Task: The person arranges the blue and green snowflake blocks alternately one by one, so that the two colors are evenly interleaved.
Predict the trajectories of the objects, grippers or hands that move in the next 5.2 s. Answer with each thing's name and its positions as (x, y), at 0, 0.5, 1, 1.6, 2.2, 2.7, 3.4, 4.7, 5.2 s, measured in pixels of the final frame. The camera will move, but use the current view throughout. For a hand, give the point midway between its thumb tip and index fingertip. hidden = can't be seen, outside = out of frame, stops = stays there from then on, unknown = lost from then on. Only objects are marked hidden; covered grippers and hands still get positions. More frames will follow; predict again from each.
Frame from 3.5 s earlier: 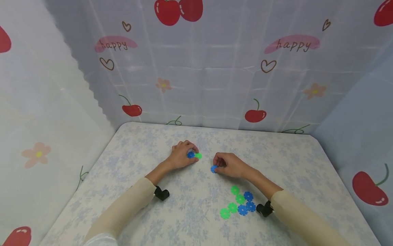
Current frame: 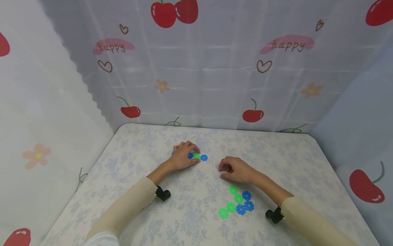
green snowflake block: (233, 190) (233, 190) (234, 190) (234, 188) (229, 182) (227, 178) (221, 170) (213, 159) (212, 158)
right hand: (222, 174) (230, 185) (235, 191) (234, 188) (231, 183) (229, 178) (223, 170) (214, 158) (212, 158)

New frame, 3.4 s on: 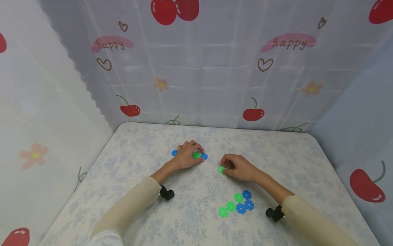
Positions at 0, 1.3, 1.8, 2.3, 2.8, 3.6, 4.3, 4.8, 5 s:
green snowflake block: (222, 169) (213, 158) stops
left hand: (205, 156) (205, 157) (205, 157) (205, 156) (206, 157) (208, 157) (214, 157) stops
right hand: (224, 170) (215, 158) (213, 157) (212, 157) (212, 158) (225, 165) (239, 184) (249, 193) (250, 194)

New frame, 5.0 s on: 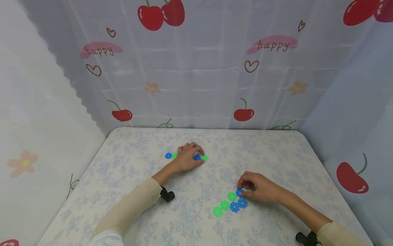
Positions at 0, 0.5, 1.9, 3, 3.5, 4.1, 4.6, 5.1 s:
blue snowflake block: (240, 193) (240, 193) (233, 179) (222, 170) (218, 165) (212, 160) stops
right hand: (241, 192) (241, 192) (234, 179) (224, 169) (220, 164) (215, 158) stops

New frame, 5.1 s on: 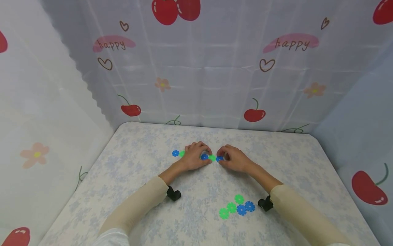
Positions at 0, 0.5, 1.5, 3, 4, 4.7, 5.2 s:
green snowflake block: (239, 199) (239, 199) (240, 200) (237, 180) (232, 166) (228, 161) (227, 161)
left hand: (213, 158) (214, 158) (223, 160) stops
right hand: (221, 159) (231, 168) (240, 200) (238, 181) (234, 167) (230, 162) (229, 161)

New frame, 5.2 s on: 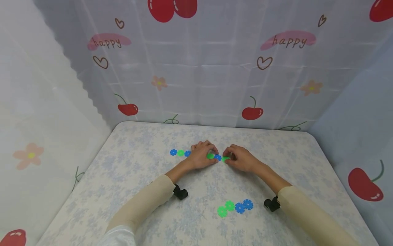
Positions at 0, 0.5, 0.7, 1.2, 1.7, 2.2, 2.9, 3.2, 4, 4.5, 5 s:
blue snowflake block: (239, 208) (239, 208) (239, 208) (239, 208) (240, 206) (240, 206) (239, 193) (237, 190) (236, 173) (234, 164) (234, 159)
left hand: (220, 157) (220, 158) (221, 158) (228, 158) stops
right hand: (226, 160) (231, 165) (237, 175) (243, 200) (242, 207) (242, 204) (241, 192) (239, 189) (238, 173) (236, 164) (237, 159)

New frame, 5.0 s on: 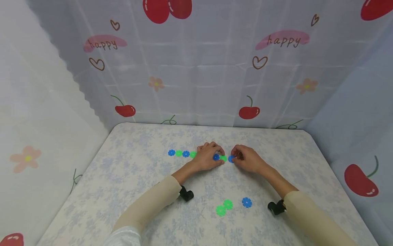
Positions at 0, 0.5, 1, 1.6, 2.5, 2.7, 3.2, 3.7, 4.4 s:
green snowflake block: (228, 204) (228, 204) (228, 204) (228, 204) (231, 199) (232, 196) (236, 187) (239, 177) (240, 165)
right hand: (234, 159) (232, 160) (232, 163) (230, 196) (230, 201) (232, 197) (236, 189) (240, 179) (241, 166)

